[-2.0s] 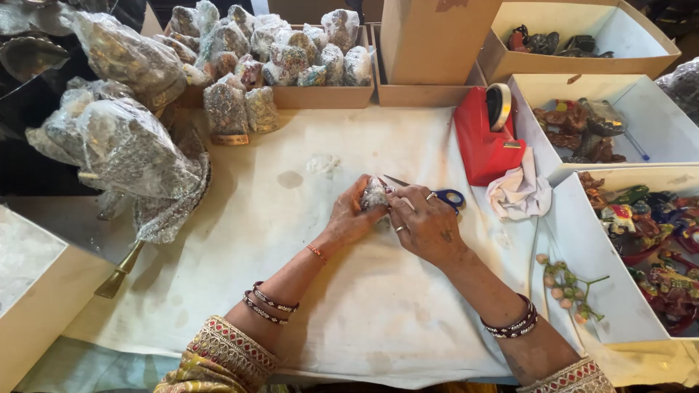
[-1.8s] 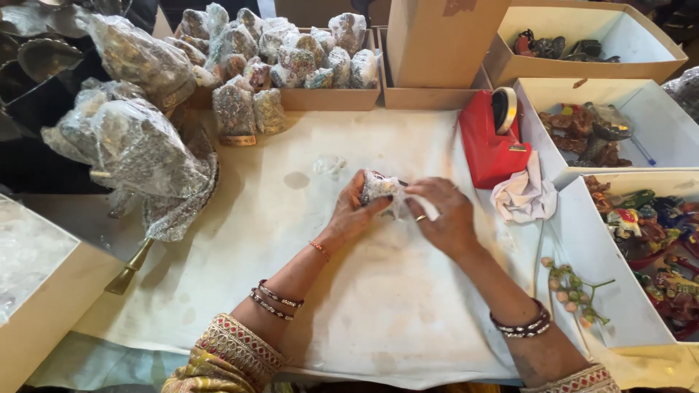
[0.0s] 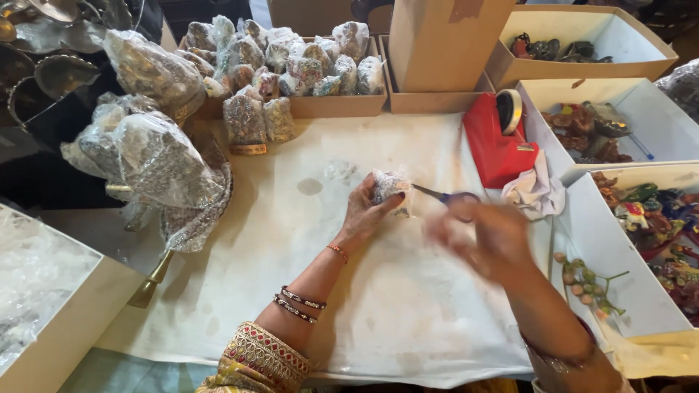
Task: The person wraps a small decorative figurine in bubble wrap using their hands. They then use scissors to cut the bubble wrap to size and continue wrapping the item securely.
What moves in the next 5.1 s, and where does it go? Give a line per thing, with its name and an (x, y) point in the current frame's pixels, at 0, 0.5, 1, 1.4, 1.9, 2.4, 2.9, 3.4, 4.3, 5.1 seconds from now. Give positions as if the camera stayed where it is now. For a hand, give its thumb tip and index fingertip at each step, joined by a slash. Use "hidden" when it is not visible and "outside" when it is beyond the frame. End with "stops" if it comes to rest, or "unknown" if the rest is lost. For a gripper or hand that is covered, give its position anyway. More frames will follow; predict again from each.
small figurine in bubble wrap: (389, 188) (391, 195) (389, 201) (391, 198) (390, 200) (395, 199) (395, 200) (395, 199) (396, 198) (400, 207)
left hand: (401, 197)/(398, 185) (401, 206)/(398, 192) (399, 210)/(398, 195) (397, 203)/(395, 192) (397, 205)/(397, 195) (397, 207)/(398, 200) (396, 208)/(396, 196) (399, 208)/(399, 196) (401, 208)/(396, 201) (403, 207)/(397, 202)
right hand: (448, 238)/(440, 225) (406, 197)/(407, 190) (407, 200)/(405, 195) (401, 208)/(399, 187) (406, 203)/(404, 194) (409, 197)/(407, 181) (403, 201)/(399, 189) (403, 201)/(400, 191) (405, 201)/(400, 189) (432, 180)/(430, 180)

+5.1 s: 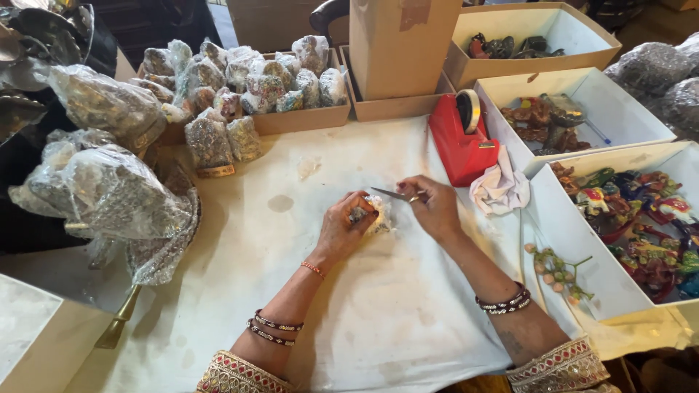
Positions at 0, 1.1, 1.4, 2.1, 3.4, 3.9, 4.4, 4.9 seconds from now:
right hand: (401, 185)/(400, 185) (482, 135)/(489, 140) (493, 135)/(488, 136) (487, 172)/(482, 169) (383, 209)/(387, 219) stops

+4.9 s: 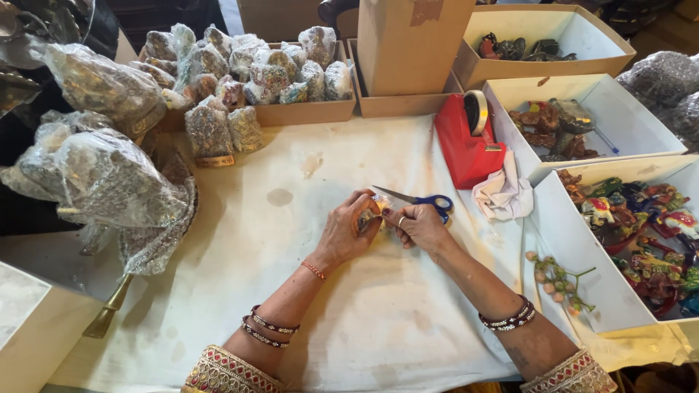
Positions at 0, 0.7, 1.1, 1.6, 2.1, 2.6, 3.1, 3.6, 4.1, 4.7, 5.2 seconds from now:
small figurine in bubble wrap: (375, 211) (366, 207) (371, 210) (366, 202) (371, 203) (372, 202) (376, 199) (372, 202) (387, 190) (391, 189) (376, 197)
left hand: (374, 222)/(374, 210) (367, 211)/(362, 204) (376, 218)/(369, 211) (366, 206)/(358, 201) (373, 216)/(367, 206) (375, 216)/(354, 173) (376, 214)/(368, 187) (367, 206)/(357, 177) (368, 202)/(364, 188) (362, 198)/(358, 189) (367, 197)/(371, 185)
right hand: (387, 212)/(391, 227) (390, 222)/(399, 226) (386, 211)/(384, 202) (387, 209)/(382, 202) (379, 221)/(384, 197) (385, 216)/(383, 201) (389, 211)/(389, 197) (384, 228)/(379, 197) (404, 193)/(399, 187) (409, 192)/(403, 186) (391, 220)/(387, 200)

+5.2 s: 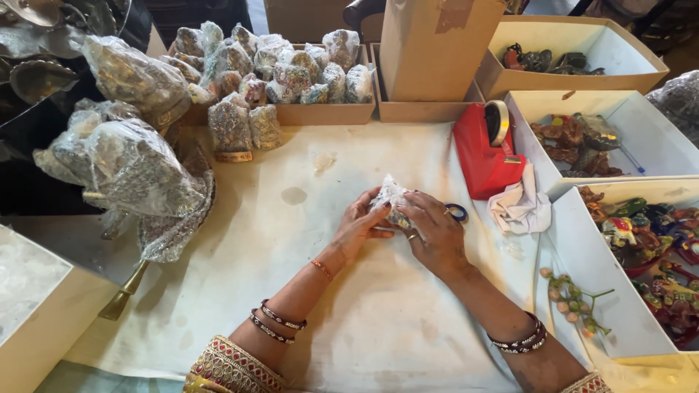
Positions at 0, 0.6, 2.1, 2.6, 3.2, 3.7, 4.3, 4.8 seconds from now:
small figurine in bubble wrap: (391, 202) (396, 208) (381, 204) (385, 205) (397, 192) (313, 141) (260, 85) (226, 85)
left hand: (382, 201)/(387, 189) (384, 208)/(388, 193) (364, 190)/(365, 188) (367, 189)/(377, 198) (381, 200)/(385, 206) (311, 161)/(316, 165) (263, 100)/(267, 103) (307, 106)/(313, 107)
right hand: (405, 225)/(402, 205) (402, 212)/(408, 193) (399, 223)/(405, 191) (404, 214)/(404, 197) (425, 197)/(421, 186) (396, 218)/(398, 202) (396, 223)/(397, 211) (396, 226)/(397, 216)

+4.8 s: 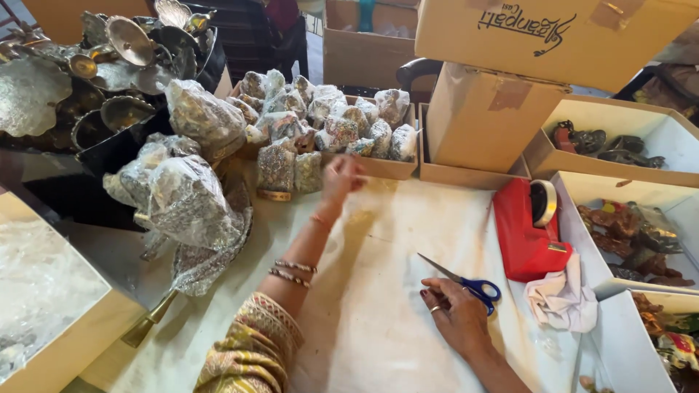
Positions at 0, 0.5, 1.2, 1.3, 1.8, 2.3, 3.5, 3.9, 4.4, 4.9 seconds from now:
small clear plastic scrap: (360, 222) (372, 219) hidden hidden hidden outside hidden hidden hidden hidden
white painted elephant figurine: (688, 355) (688, 355) (688, 355) (688, 355) (688, 355) (688, 355) (688, 355) (688, 355) (688, 355) outside
left hand: (351, 158)/(357, 159) (366, 190)/(364, 187) (356, 339)/(378, 328) (342, 354)/(365, 348) outside/(67, 383) outside (405, 296)/(406, 257) (402, 290)/(401, 266) (399, 286)/(400, 263) (395, 284)/(395, 260)
right hand: (425, 294)/(427, 283) (424, 292)/(425, 285) (422, 292)/(423, 287) (421, 291)/(423, 286) (425, 287)/(426, 281) (429, 286)/(429, 278) (428, 297)/(429, 291) (424, 302)/(427, 297) (427, 300)/(427, 295) (629, 308)/(623, 288)

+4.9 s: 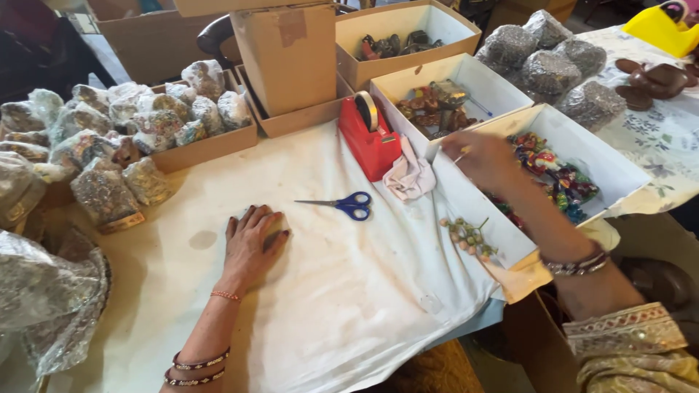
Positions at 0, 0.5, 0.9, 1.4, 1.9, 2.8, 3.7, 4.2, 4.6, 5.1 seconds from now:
white painted elephant figurine: (498, 154) (507, 139) (513, 129) hidden hidden hidden hidden hidden hidden hidden
blue painted camel figurine: hidden hidden hidden hidden hidden hidden (499, 114) (458, 146) (430, 198) (430, 198)
black painted elephant figurine: hidden hidden hidden hidden hidden hidden (489, 107) (443, 155) (419, 190) (419, 190)
right hand: (451, 159)/(443, 146) (483, 184)/(471, 158) (500, 135)/(517, 123) (527, 144)/(523, 141) (511, 148)/(515, 146) (516, 154)/(509, 144) (518, 127)/(513, 108) (482, 163)/(470, 150) (468, 158)/(455, 151) (497, 137)/(501, 135)

